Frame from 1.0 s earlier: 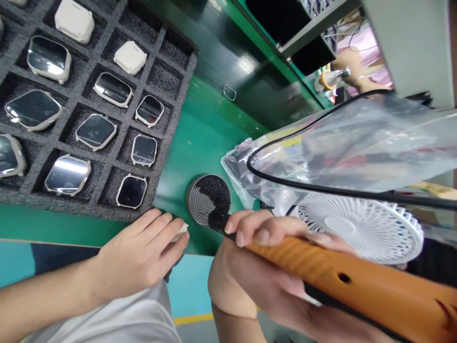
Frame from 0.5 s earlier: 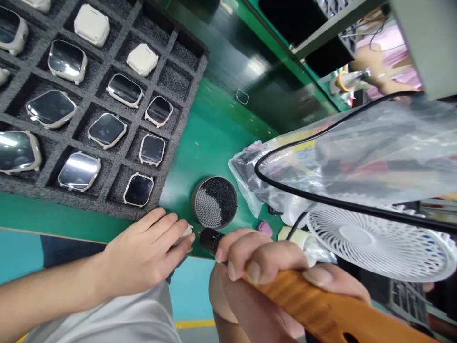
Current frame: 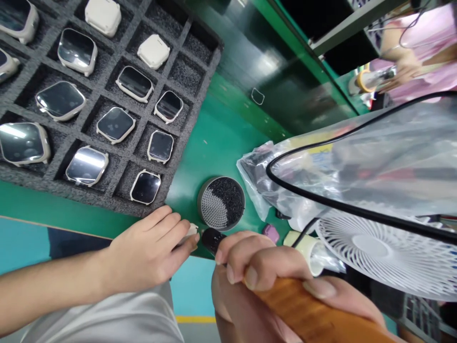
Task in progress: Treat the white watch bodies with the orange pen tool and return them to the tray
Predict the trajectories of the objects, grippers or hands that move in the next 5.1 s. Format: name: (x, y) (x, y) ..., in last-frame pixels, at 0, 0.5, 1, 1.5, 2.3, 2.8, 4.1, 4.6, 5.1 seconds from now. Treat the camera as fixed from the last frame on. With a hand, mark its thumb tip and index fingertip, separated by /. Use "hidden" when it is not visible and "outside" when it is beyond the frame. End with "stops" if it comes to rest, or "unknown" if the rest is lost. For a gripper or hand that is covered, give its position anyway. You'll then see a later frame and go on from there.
orange electric screwdriver pen tool: (307, 310) (350, 330) (392, 304) (388, 297) (354, 326) (353, 331) hidden hidden outside
white watch body: (189, 232) (187, 233) (189, 230) (190, 231) (189, 228) (189, 229) outside hidden hidden
purple watch body: hidden hidden hidden hidden hidden hidden outside outside (182, 209)
left hand: (185, 245)/(195, 237) (186, 245)/(195, 236) (189, 253)/(193, 231) (187, 250)/(196, 237) (189, 248)/(197, 232) (186, 247)/(196, 236) outside outside (160, 214)/(185, 200)

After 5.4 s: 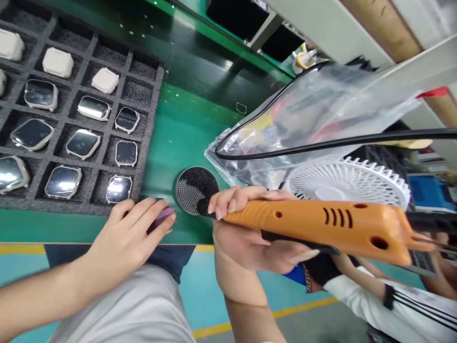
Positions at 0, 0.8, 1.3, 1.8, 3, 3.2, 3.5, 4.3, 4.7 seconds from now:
orange electric screwdriver pen tool: (311, 223) (271, 238) (256, 235) (256, 258) (262, 252) (250, 239) (233, 228) (262, 229) (296, 218)
purple watch body: (164, 215) (171, 219) stops
left hand: (159, 226)/(174, 216) (169, 232)/(181, 222) (168, 231)/(181, 220) (175, 226)/(178, 214) (173, 228)/(178, 217) (170, 228)/(180, 219) (170, 230)/(180, 220) (172, 231)/(179, 221) (173, 236)/(177, 221)
right hand: (322, 258)/(271, 198) (316, 284)/(259, 213) (318, 265)/(251, 215) (288, 263)/(263, 256) (290, 263)/(268, 236) (284, 243)/(250, 218) (265, 249)/(230, 209) (298, 268)/(245, 203) (334, 251)/(264, 194)

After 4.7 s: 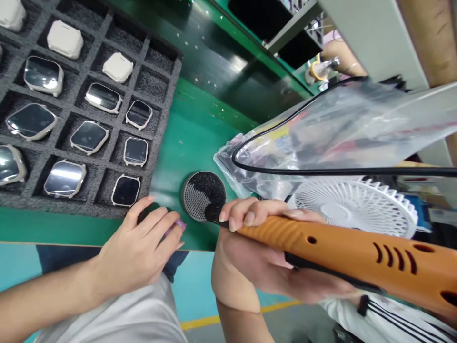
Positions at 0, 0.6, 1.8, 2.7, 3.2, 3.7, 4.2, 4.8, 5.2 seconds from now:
orange electric screwdriver pen tool: (332, 250) (322, 244) (266, 268) (327, 249) (311, 277) (287, 265) (265, 274) (334, 261) (326, 257)
left hand: (176, 241)/(181, 226) (177, 242)/(185, 229) (179, 239)/(185, 227) (173, 242)/(183, 229) (176, 237)/(184, 226) (173, 236)/(183, 227) (173, 233)/(183, 226) (175, 238)/(179, 225) (168, 243)/(181, 229)
right hand: (376, 293)/(294, 217) (403, 304)/(293, 217) (270, 264)/(262, 247) (367, 289)/(291, 216) (382, 313)/(306, 249) (328, 288)/(273, 238) (330, 341)/(250, 243) (406, 310)/(299, 226) (398, 308)/(292, 224)

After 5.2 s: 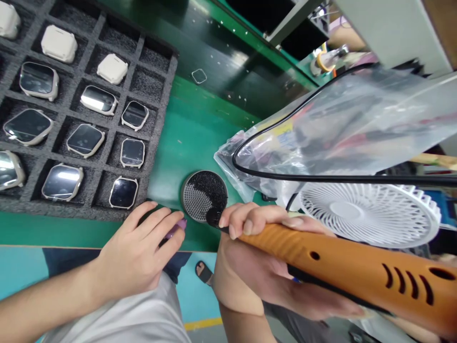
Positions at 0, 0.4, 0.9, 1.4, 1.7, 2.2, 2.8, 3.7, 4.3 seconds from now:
orange electric screwdriver pen tool: (332, 261) (331, 262) (331, 260) (303, 279) (292, 270) (273, 267) (268, 272) (324, 242) (322, 278)
left hand: (168, 245)/(182, 230) (180, 244)/(186, 230) (172, 245)/(187, 230) (177, 245)/(187, 232) (176, 243)/(186, 232) (173, 243)/(186, 231) (176, 244)/(185, 231) (174, 243)/(184, 230) (174, 238)/(186, 230)
right hand: (417, 320)/(294, 225) (408, 305)/(300, 228) (424, 315)/(305, 229) (336, 290)/(284, 244) (356, 309)/(274, 239) (287, 263)/(265, 242) (298, 288)/(255, 242) (364, 280)/(303, 209) unknown

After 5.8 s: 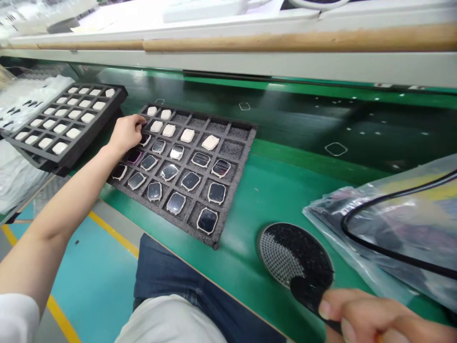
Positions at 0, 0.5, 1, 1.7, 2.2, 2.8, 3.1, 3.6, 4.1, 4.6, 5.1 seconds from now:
orange electric screwdriver pen tool: hidden hidden hidden outside (370, 319) (350, 320) (369, 329) outside outside (453, 326) outside
purple watch body: (144, 121) (159, 130) (175, 140) hidden hidden hidden hidden hidden hidden hidden hidden
white watch body: (156, 126) (160, 125) (186, 168) (254, 280) (254, 279) (253, 279) (253, 278) (256, 279) (254, 277) stops
left hand: (147, 126)/(147, 123) (165, 122)/(154, 121) unknown

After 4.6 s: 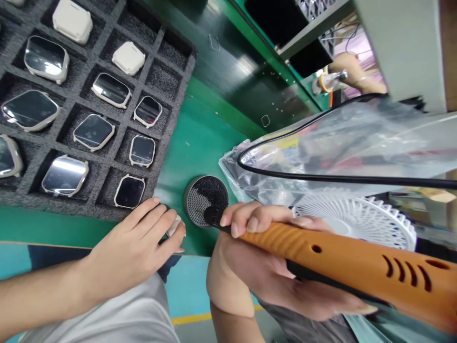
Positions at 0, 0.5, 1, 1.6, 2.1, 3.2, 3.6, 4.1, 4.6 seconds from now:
orange electric screwdriver pen tool: (332, 259) (331, 261) (327, 297) (296, 285) (286, 292) (344, 293) (306, 288) (292, 288) (286, 288)
right hand: (390, 316)/(306, 225) (394, 306)/(301, 225) unknown

